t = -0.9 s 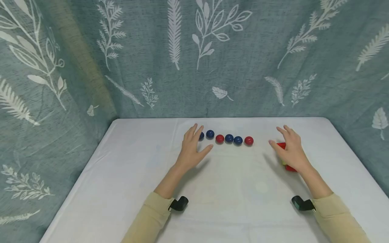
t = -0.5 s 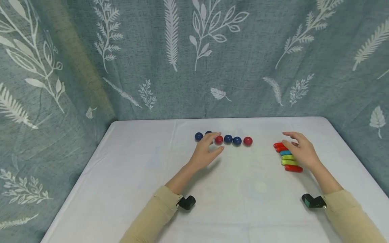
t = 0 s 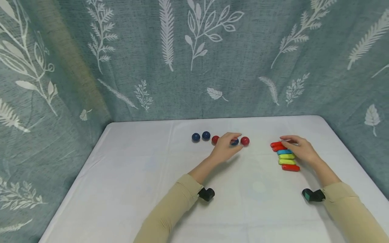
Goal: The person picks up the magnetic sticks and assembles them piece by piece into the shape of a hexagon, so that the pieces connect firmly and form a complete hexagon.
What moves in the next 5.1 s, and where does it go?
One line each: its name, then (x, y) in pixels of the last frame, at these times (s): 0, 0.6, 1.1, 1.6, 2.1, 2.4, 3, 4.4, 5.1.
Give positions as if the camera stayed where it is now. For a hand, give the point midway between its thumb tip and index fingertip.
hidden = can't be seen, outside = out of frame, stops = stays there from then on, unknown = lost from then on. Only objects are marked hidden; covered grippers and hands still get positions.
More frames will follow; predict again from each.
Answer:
red magnetic ball: (245, 141) (246, 141) (249, 146) (249, 152) (242, 160) (230, 165) (212, 174) (201, 181) (201, 183)
red magnetic stick: (276, 144) (276, 144) (276, 144) (276, 144) (276, 144) (276, 144) (275, 141) (251, 152) (226, 170)
left hand: (233, 139) (242, 137) (244, 144) (243, 150) (235, 158) (224, 164) (206, 172) (196, 179) (196, 181)
right hand: (271, 139) (271, 140) (271, 140) (268, 137) (268, 138) (268, 138) (266, 138) (240, 151) (216, 170)

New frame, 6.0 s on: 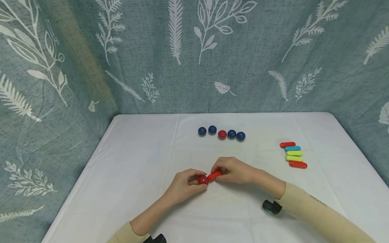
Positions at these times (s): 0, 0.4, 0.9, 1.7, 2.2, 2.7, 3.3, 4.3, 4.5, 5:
red magnetic ball: (203, 180) (203, 181) (203, 180) (199, 184) (199, 184) (199, 183) (195, 188) hidden hidden hidden
red magnetic stick: (215, 175) (214, 176) (215, 176) (211, 180) (211, 179) (211, 179) (207, 184) (210, 180) (208, 182) (202, 184)
dark blue magnetic ball: (241, 136) (241, 136) (241, 136) (240, 140) (239, 147) (231, 163) (221, 178) (220, 178) (218, 180) (212, 182)
red magnetic stick: (288, 144) (288, 144) (288, 144) (288, 144) (288, 144) (288, 144) (288, 144) (288, 144) (288, 144) (284, 157)
left hand: (199, 179) (199, 179) (199, 179) (194, 182) (195, 181) (196, 182) (191, 186) (212, 176) (210, 177) (205, 180)
right hand: (205, 175) (208, 172) (232, 139) (230, 139) (229, 146) (222, 162) (211, 176) (220, 172) (243, 161) (274, 154)

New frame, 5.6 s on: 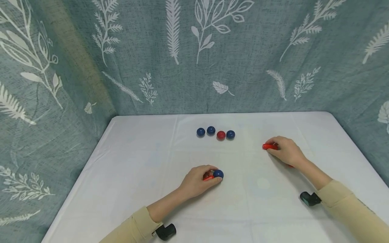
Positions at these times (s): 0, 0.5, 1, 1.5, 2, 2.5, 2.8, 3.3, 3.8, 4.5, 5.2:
dark blue magnetic ball: (218, 175) (218, 175) (218, 175) (218, 175) (218, 175) (211, 173) (210, 172) (210, 173) (210, 172) (206, 171) (206, 171)
red magnetic stick: (270, 146) (246, 160) (234, 171) (231, 172) (230, 172) (224, 170) (224, 170) (224, 171) (223, 170) (219, 168) (219, 168)
dark blue magnetic ball: (230, 135) (230, 135) (230, 135) (230, 135) (230, 135) (230, 135) (230, 135) (231, 135) (234, 141) (233, 163) (231, 164)
right hand: (257, 146) (234, 160) (222, 170) (219, 171) (218, 171) (220, 155) (224, 134) (222, 134) (225, 141) (224, 162) (222, 164)

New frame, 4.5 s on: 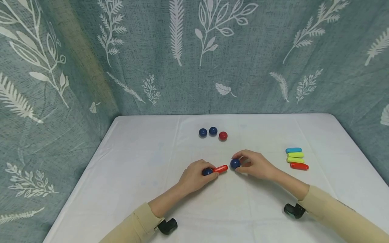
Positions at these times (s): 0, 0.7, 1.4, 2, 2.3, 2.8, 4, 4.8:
red magnetic ball: hidden hidden hidden (183, 185) (182, 185) (179, 185) (176, 186) (174, 188)
red magnetic stick: hidden hidden hidden (193, 180) (192, 180) (187, 181) (184, 182) (183, 182)
dark blue magnetic ball: (235, 164) (233, 166) (232, 166) (233, 166) (233, 167) (229, 168) (227, 170) (225, 170)
light blue magnetic stick: (294, 150) (294, 150) (294, 150) (294, 150) (294, 150) (293, 149) (243, 166) (238, 169)
left hand: (209, 171) (209, 170) (211, 171) (225, 166) (224, 166) (221, 167) stops
right hand: (226, 163) (224, 165) (224, 166) (226, 166) (237, 160) (275, 147) (230, 165) (224, 168)

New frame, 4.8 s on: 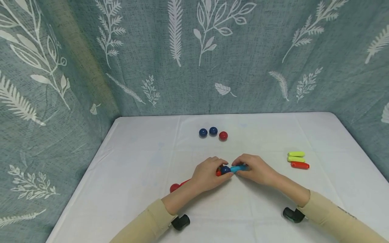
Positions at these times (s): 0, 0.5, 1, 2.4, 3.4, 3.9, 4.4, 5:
red magnetic ball: (174, 188) (170, 189) (170, 189) (164, 190) (164, 190) (162, 190) (156, 191) (154, 191)
red magnetic stick: (184, 182) (181, 183) (181, 183) (176, 183) (176, 183) (175, 184) (168, 184) (166, 185)
dark blue magnetic ball: hidden hidden hidden hidden (188, 176) (187, 177) (181, 177) (179, 178)
red magnetic stick: (218, 173) (214, 173) (214, 172) (208, 171) (195, 173) (198, 173) (191, 174) (190, 175)
dark blue magnetic ball: (226, 170) (220, 170) (220, 170) (213, 168) hidden hidden hidden hidden
light blue magnetic stick: (238, 169) (233, 168) (233, 170) (227, 167) (227, 167) (229, 167) (222, 167) (220, 169)
red magnetic ball: (223, 136) (223, 136) (223, 136) (241, 160) (238, 165) (237, 165) (231, 166) (229, 168)
yellow magnetic stick: (296, 154) (296, 154) (296, 154) (296, 154) (296, 154) (296, 154) (294, 153) (250, 163)
left hand: (221, 168) (220, 170) (219, 170) (213, 168) (224, 165) (229, 163) (223, 165) (222, 166)
right hand: (225, 168) (222, 163) (218, 136) (228, 159) (228, 164) (249, 157) (276, 151) (239, 163)

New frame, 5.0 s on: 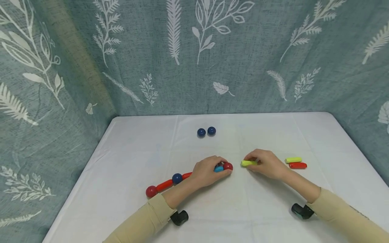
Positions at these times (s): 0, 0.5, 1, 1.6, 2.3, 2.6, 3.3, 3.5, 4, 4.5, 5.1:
red magnetic ball: (151, 192) (150, 193) (141, 194) (141, 194) (141, 194) (141, 194) (141, 194) (140, 194) (166, 200) (193, 207) (208, 210)
red magnetic stick: (164, 186) (163, 186) (155, 187) (155, 187) (155, 188) (155, 188) (154, 187) (153, 187) (160, 178) (192, 192) hidden
dark blue magnetic ball: (177, 178) (175, 179) (167, 181) (168, 181) (168, 181) (167, 181) (167, 181) (165, 179) (170, 174) (189, 178) (192, 183)
red magnetic stick: (188, 175) (186, 175) (181, 177) (180, 178) (181, 178) (180, 178) (180, 177) (181, 175) (182, 169) (192, 166) (192, 172)
dark blue magnetic ball: hidden hidden (192, 171) (191, 172) (191, 172) (191, 172) (191, 171) (192, 169) (194, 164) (195, 155) (193, 160)
light blue magnetic stick: (219, 169) (218, 170) hidden hidden hidden hidden hidden (207, 169) (206, 159) (207, 153) (204, 156)
red magnetic ball: (228, 167) (227, 168) (219, 167) (219, 168) (219, 168) (220, 168) (219, 167) (217, 168) (217, 155) (218, 150) (214, 150)
yellow magnetic stick: (249, 163) (239, 166) (230, 167) (231, 167) (231, 167) (231, 167) (231, 166) (230, 165) (229, 156) (230, 152) (226, 151)
dark blue magnetic ball: (211, 131) (211, 131) (211, 131) (211, 131) (219, 140) (233, 150) (243, 164) (242, 162) (241, 154) (242, 153) (238, 150)
left hand: (220, 166) (220, 167) (220, 168) (220, 168) (220, 168) (220, 168) (219, 167) (207, 166) (162, 179) (182, 188) (203, 209)
right hand: (238, 162) (227, 166) (223, 161) (204, 130) (211, 140) (224, 150) (228, 165) (225, 164) (224, 156) (225, 154) (222, 152)

